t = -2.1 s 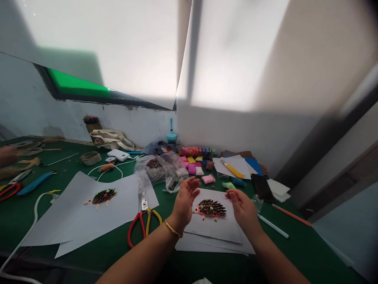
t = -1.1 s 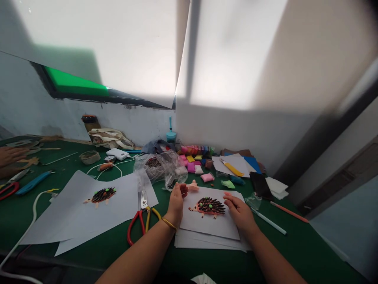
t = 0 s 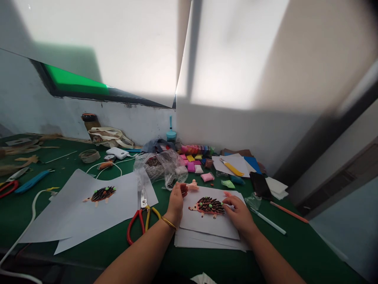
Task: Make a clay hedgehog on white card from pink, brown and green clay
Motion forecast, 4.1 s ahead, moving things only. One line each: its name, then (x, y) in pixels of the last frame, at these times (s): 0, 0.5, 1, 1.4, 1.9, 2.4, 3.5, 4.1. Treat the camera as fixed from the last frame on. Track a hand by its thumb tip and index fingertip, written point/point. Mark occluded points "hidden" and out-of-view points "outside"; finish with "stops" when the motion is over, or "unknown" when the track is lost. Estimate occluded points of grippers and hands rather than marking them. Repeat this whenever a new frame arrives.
peach clay in wrapper: (193, 187) (193, 187) (193, 187) (193, 187) (193, 187) (193, 187) (215, 198) (220, 182)
left hand: (178, 183)/(186, 185) (178, 182)/(186, 186) (178, 183)/(186, 186) (178, 183)/(186, 186) (187, 183)/(189, 184) (192, 189)/(187, 185) (211, 195)/(210, 195) (197, 187)/(199, 187)
right hand: (225, 204)/(223, 204) (224, 205)/(221, 205) (225, 203)/(222, 204) (224, 204)/(222, 204) (233, 196)/(230, 193) (229, 190)/(229, 190) (213, 201)/(213, 195) (219, 183)/(218, 187)

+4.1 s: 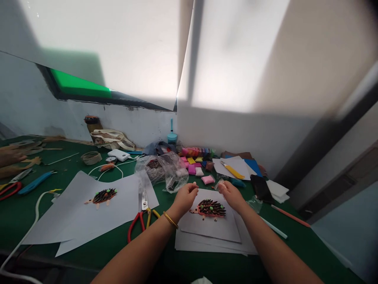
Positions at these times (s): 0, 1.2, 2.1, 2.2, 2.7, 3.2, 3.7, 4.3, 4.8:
white card with clay hedgehog: (211, 215) (212, 214) (215, 208) (215, 208) (215, 207) (207, 206) (213, 211) (153, 210) (114, 212)
left hand: (198, 190)/(200, 190) (188, 196)/(189, 194) (200, 196)/(198, 196) (200, 196)/(199, 196) (196, 193)/(200, 195) (186, 195)/(195, 197) (187, 195)/(200, 199) (137, 203)/(141, 199) (95, 206)/(96, 203)
right hand: (219, 186)/(219, 190) (229, 201)/(228, 204) (236, 195)/(235, 196) (236, 195)/(235, 196) (236, 197)/(232, 194) unknown

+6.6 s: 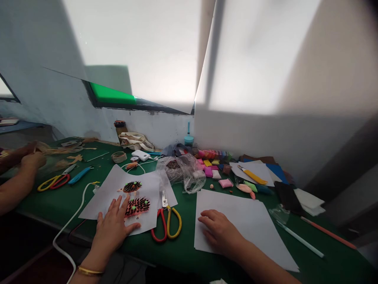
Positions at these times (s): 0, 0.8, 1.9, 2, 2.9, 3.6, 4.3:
blank white paper sheet: (237, 222) (237, 220) (237, 220) (236, 219) (244, 196) (265, 227) (242, 194)
left hand: (136, 219)/(129, 197) (217, 236)/(217, 229) (228, 242)/(229, 219) (227, 242)/(229, 219) (202, 181)/(202, 177) (222, 197)/(221, 194) (212, 199)/(207, 204)
right hand: (206, 232)/(197, 220) (238, 234)/(231, 224) (236, 223)/(232, 206) (236, 245)/(227, 214) (259, 209)/(256, 196) (281, 228)/(269, 216) (264, 214)/(259, 217)

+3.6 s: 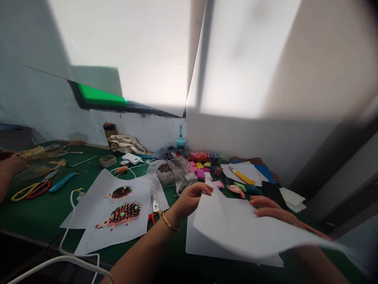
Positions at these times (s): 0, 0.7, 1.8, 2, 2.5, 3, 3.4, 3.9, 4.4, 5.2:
blank white paper sheet: (248, 227) (230, 196) (223, 200) (224, 202) (224, 203) (223, 203) (224, 203) (224, 204) (228, 209) (236, 218)
left hand: (212, 200)/(211, 196) (203, 202)/(198, 208) (207, 203)/(192, 185) (205, 202)/(205, 196) (205, 202)/(206, 203) (205, 202)/(205, 201) (204, 201)/(205, 201) (204, 201)/(205, 200) (205, 200)/(207, 199) (210, 201)/(211, 202)
right hand: (266, 227)/(256, 216) (252, 214)/(248, 218) (242, 206)/(245, 191) (241, 207)/(241, 195) (242, 205)/(239, 198) (242, 205)/(238, 199) (242, 205)/(238, 199) (241, 206)/(237, 199) (246, 200)/(242, 188) (237, 206)/(236, 207)

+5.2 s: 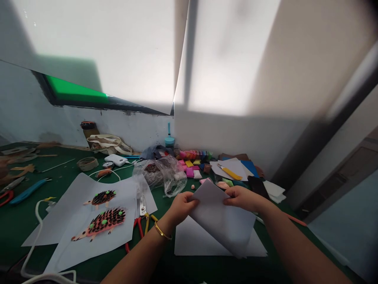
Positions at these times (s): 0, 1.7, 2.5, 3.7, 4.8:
blank white paper sheet: (223, 216) (214, 205) (211, 214) (211, 212) (218, 202)
left hand: (198, 201)/(200, 201) (200, 200)/(198, 203) (193, 198)/(195, 197) (197, 196)/(198, 194) (202, 206)/(200, 210)
right hand: (224, 204)/(224, 205) (222, 202)/(220, 203) (219, 208)/(217, 208) (220, 207)/(217, 207) (228, 199)/(224, 197)

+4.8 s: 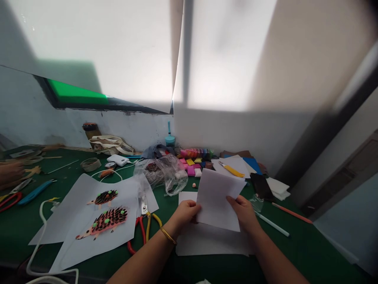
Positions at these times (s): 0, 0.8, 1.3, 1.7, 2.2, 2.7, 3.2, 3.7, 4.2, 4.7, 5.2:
blank white paper sheet: (219, 200) (216, 199) (210, 213) (210, 207) (213, 204) (215, 214) (218, 215) (214, 221) (201, 209) (216, 217) (216, 192)
left hand: (203, 204)/(200, 208) (200, 193)/(201, 195) (206, 195)/(206, 202) (203, 197)/(202, 203) (199, 197)/(199, 202) (196, 195)/(198, 199) (200, 188)/(202, 181) (203, 189)/(205, 190) (193, 182)/(195, 184) (198, 173)/(198, 176) (210, 192)/(210, 190)
right hand: (229, 197)/(225, 195) (227, 198)/(223, 197) (217, 195)/(212, 192) (218, 195)/(214, 198) (224, 197)/(219, 190) (226, 201)/(220, 203) (232, 197)/(226, 199) (226, 200)/(221, 205) (235, 199)/(230, 193) (232, 201)/(230, 208) (233, 190)/(227, 191)

